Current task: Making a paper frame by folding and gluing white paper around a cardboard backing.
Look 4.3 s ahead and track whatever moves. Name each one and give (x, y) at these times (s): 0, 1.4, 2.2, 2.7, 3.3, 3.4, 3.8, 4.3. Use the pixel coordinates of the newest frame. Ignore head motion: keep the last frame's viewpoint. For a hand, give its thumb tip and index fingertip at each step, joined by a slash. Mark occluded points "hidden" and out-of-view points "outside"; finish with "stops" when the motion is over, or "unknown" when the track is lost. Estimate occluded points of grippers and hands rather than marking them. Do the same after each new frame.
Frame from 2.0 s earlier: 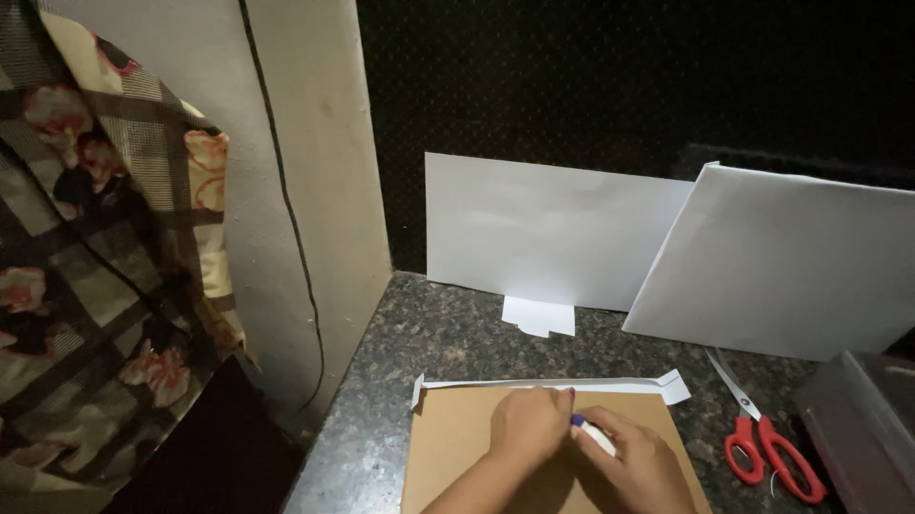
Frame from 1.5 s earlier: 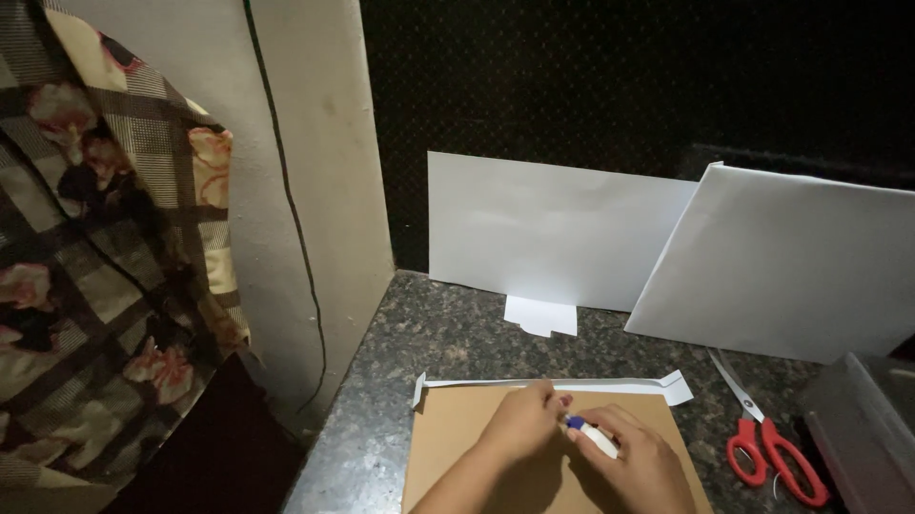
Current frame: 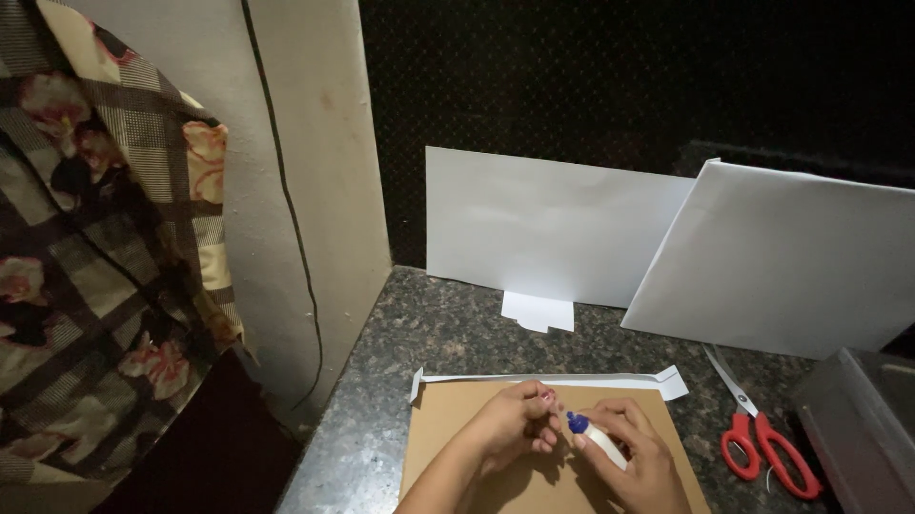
white glue bottle with orange label: (608, 448) (602, 435) (603, 423) (601, 446) (598, 422) (596, 424) (605, 458) (596, 459)
blue glue cap: (576, 423) (576, 410) (573, 402) (571, 405) (565, 399) (562, 400) (567, 404) (561, 408)
left hand: (549, 395)/(556, 406) (566, 385)/(555, 396) (567, 380)/(554, 386) (565, 386)/(558, 393) (558, 383)/(552, 399) (558, 382)/(555, 396) (560, 387)/(565, 385) (556, 393)/(562, 384)
right hand: (581, 441)/(579, 419) (571, 435)/(590, 393) (581, 425)/(598, 395) (588, 411)/(597, 407) (576, 428)/(586, 410) (577, 426)/(588, 411) (597, 417)/(570, 435) (586, 425)/(577, 435)

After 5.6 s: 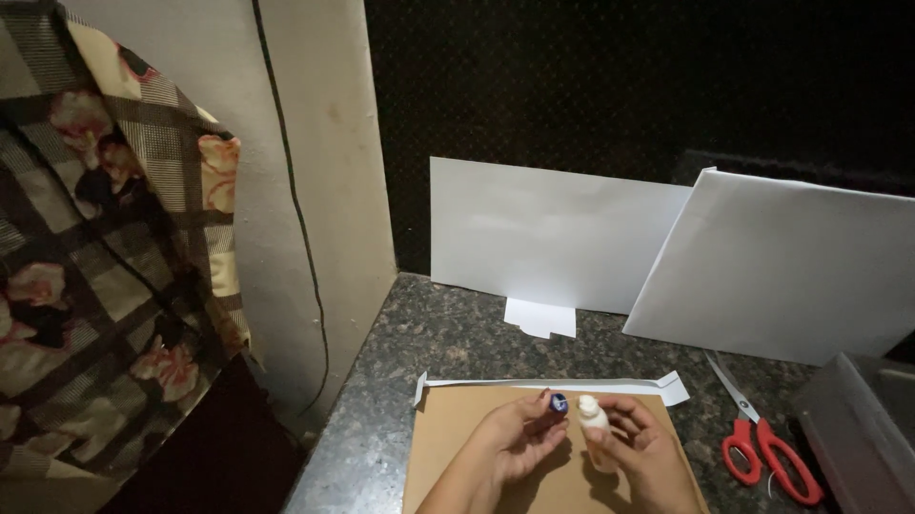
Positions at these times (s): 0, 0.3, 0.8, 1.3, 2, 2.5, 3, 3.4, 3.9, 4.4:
white glue bottle with orange label: (596, 433) (604, 393) (578, 335) (541, 344) (533, 343) (531, 341) stops
blue glue cap: (558, 404) (564, 410) (513, 322) (498, 334) (490, 354) hidden hidden hidden hidden hidden
small white bottle plug: (588, 403) (628, 357) (597, 306) (549, 320) (540, 319) (535, 323) stops
left hand: (543, 397)/(554, 397) (550, 404)/(563, 400) (508, 326)/(515, 312) (504, 345)/(493, 335) (493, 353)/(484, 336) (536, 355)/(522, 323) (536, 351)/(530, 331) (532, 352)/(527, 328) (531, 344)/(525, 326) (534, 345)/(527, 331)
right hand: (595, 430)/(598, 403) (621, 393)/(624, 358) (581, 329)/(595, 297) (541, 338)/(546, 306) (533, 338)/(541, 311) (536, 339)/(542, 312) (539, 337)/(541, 320) (541, 338)/(538, 322) (536, 339)/(542, 317) (544, 349)/(533, 321)

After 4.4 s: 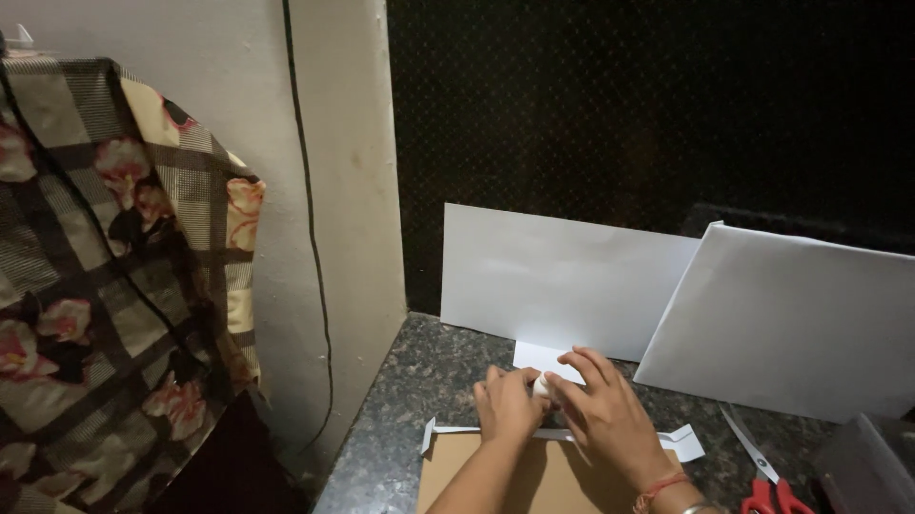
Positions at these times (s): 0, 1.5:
small white bottle plug: (546, 380) (605, 395)
left hand: (550, 399)/(542, 383) (554, 409)/(526, 370)
right hand: (561, 407)/(550, 377) (613, 432)/(606, 398)

